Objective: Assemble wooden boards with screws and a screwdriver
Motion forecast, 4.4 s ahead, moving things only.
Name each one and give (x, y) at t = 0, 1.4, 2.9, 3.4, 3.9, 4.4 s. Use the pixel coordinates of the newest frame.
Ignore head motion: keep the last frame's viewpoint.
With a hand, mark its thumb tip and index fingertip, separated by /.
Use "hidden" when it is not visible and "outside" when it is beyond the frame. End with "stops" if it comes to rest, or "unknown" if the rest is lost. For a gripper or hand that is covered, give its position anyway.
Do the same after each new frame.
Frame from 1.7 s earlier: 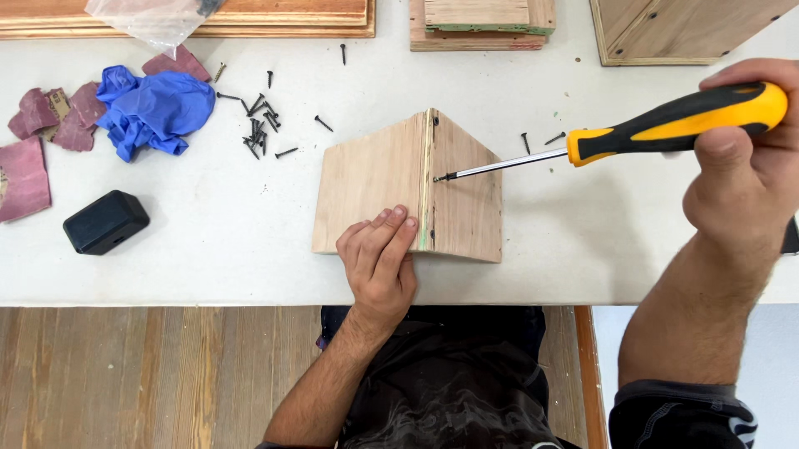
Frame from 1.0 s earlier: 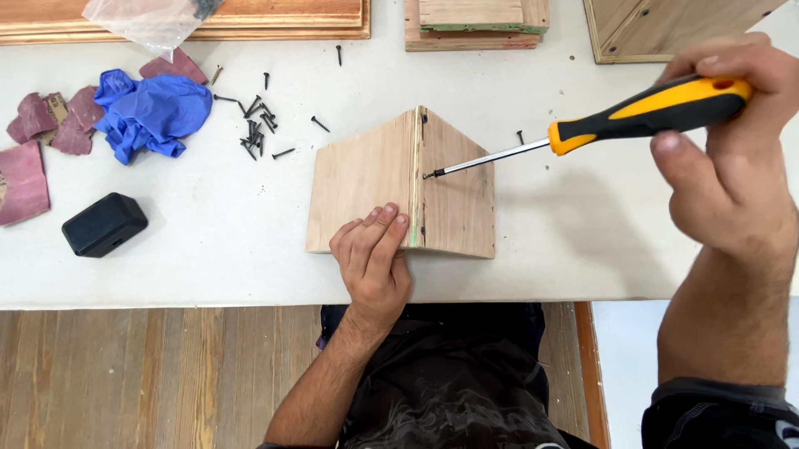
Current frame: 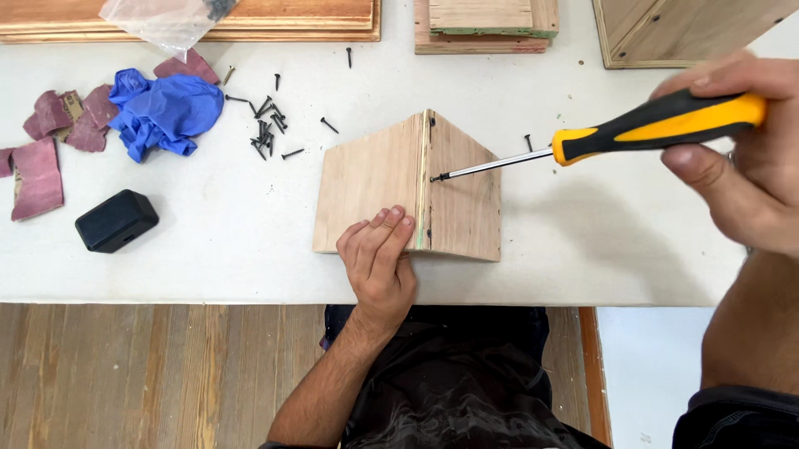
yellow and black screwdriver: (618, 135) (614, 142) (602, 148) (601, 153) (592, 155) (583, 166)
right hand: (674, 150)/(707, 88) (666, 163)/(693, 87) (636, 171)/(671, 93) (633, 129)/(664, 119) (605, 213)/(624, 97) (565, 179)/(601, 136)

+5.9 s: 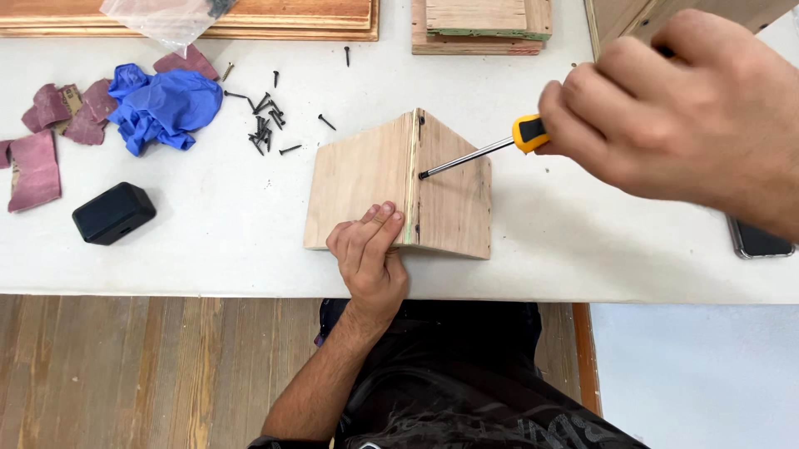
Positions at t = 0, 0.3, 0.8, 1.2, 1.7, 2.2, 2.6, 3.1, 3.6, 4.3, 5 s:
yellow and black screwdriver: (549, 127) (561, 151) (550, 138) (535, 135) (541, 145) (534, 139) (523, 134) (524, 133) (593, 153) (573, 205) (570, 204)
left hand: (373, 238)/(399, 217) (372, 233)/(397, 216) (375, 228)/(399, 217) (378, 227)/(399, 216) (385, 222)/(401, 213) (383, 221)/(399, 213) (383, 223)/(400, 213) (383, 222)/(399, 213) (384, 240)/(395, 219) outside outside
right hand: (551, 85)/(584, 92) (538, 173)/(615, 157) (534, 162)/(616, 134) (514, 138)/(589, 116) (534, 171)/(571, 129) (521, 159)/(582, 139) (503, 137)/(580, 113) (522, 150)/(583, 135) (563, 168)/(600, 146) (560, 206)/(578, 198) (558, 206)/(576, 198)

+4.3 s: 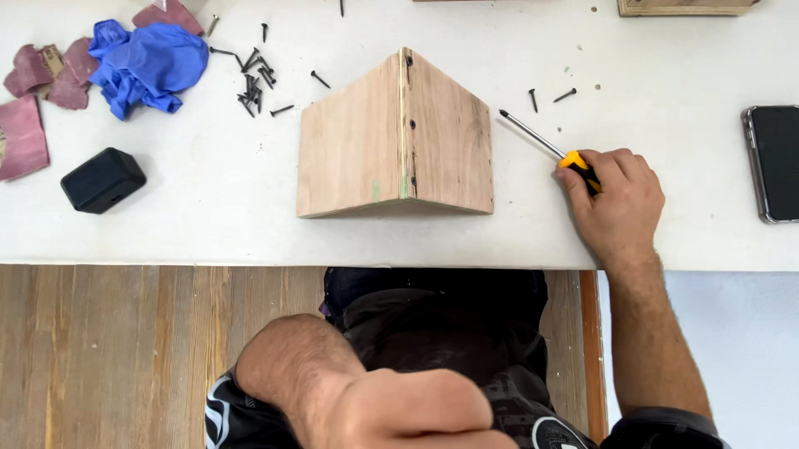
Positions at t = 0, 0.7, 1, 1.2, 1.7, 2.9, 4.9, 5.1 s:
L-shaped pair of joined plywood boards: (399, 135) (399, 135) (399, 135) (399, 135) (399, 135) (405, 117) (367, 77) (370, 77)
single green-edged plywood board: hidden hidden hidden hidden hidden hidden outside (604, 139)
left hand: outside/(506, 428) outside/(530, 448) outside/(537, 448) outside (404, 243)/(388, 242) (335, 198)/(314, 180) (374, 214)/(330, 171) (379, 252)/(361, 173)
right hand: (561, 167)/(581, 158) (559, 166)/(578, 158) (558, 165)/(580, 158) (559, 165)/(579, 158) (525, 195)/(546, 164) (494, 141)/(500, 118) outside (630, 164)/(639, 110)

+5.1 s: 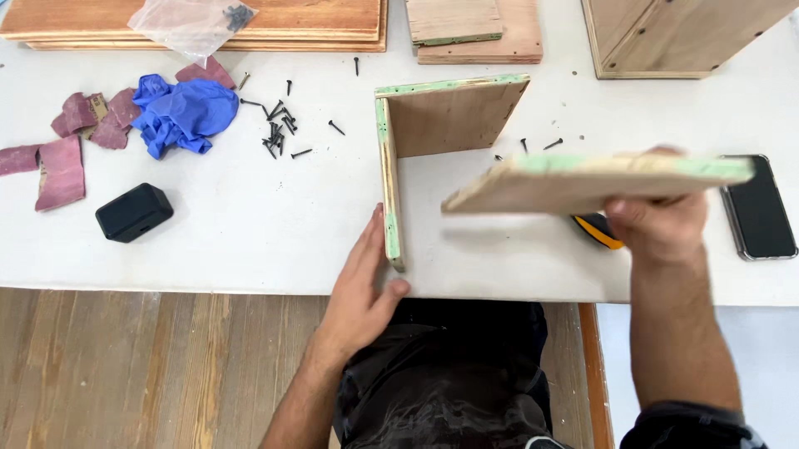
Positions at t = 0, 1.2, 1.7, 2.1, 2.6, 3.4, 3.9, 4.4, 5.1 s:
L-shaped pair of joined plywood boards: (397, 131) (325, 187) (332, 187) (332, 184) (321, 183) (305, 157) (346, 145) (364, 173) (374, 186)
single green-edged plywood board: (593, 183) (489, 192) (478, 175) (481, 173) (483, 167) (470, 160) (490, 156) (497, 167) (498, 172)
black screw: (524, 145) (524, 145) (524, 145) (524, 145) (524, 145) (524, 145) (528, 174) (532, 215) (491, 249)
left hand: (399, 280)/(380, 211) (446, 259)/(418, 231) (478, 252)/(480, 213) (484, 246)/(484, 215) (480, 243)/(481, 216) (475, 234)/(478, 207) (487, 238)/(489, 209) (485, 251)/(486, 218) (489, 258)/(491, 219)
right hand: (618, 205)/(622, 160) (492, 178)/(488, 151) (480, 163)/(473, 137) (488, 162)/(477, 136) (541, 90)/(535, 57) (395, 41)/(426, 47) (526, 141)/(521, 131) (542, 201)/(540, 194) (502, 255)/(503, 249)

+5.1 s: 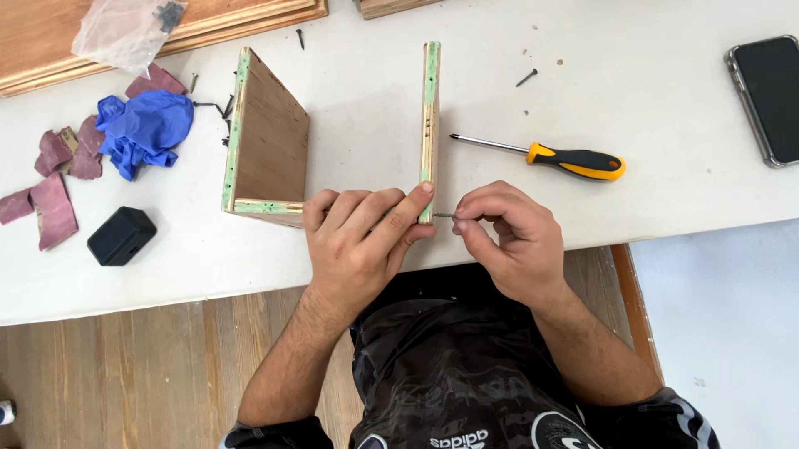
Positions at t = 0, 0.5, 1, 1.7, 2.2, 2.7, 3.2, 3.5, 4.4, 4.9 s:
yellow and black screwdriver: (543, 155) (543, 155) (543, 155) (543, 155) (543, 155) (543, 155) (543, 155) (543, 155) (579, 232) (579, 233)
right hand: (460, 220)/(458, 213) (444, 215)/(440, 213) (443, 224)/(444, 203) (447, 211)/(445, 234) (441, 220)/(437, 222) (445, 213)/(444, 228) (449, 209)/(447, 234) (531, 171)/(559, 141) (624, 254)/(644, 225) (623, 257)/(646, 227)

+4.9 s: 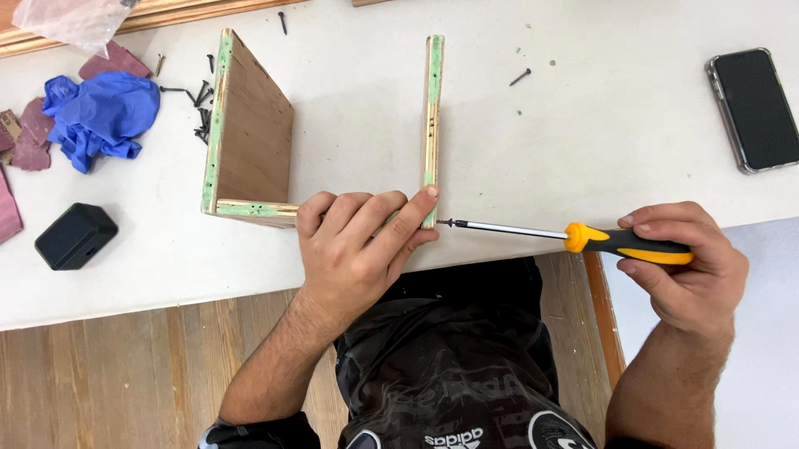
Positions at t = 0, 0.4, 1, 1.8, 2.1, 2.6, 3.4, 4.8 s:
yellow and black screwdriver: (584, 238) (587, 238) (588, 233) (588, 228) stops
right hand: (618, 260)/(641, 230) (659, 268)/(713, 240) (686, 259)/(678, 218) (703, 237)/(678, 211) (687, 245)/(692, 200) (691, 235)/(670, 203) (695, 265)/(692, 195) (677, 255)/(692, 195)

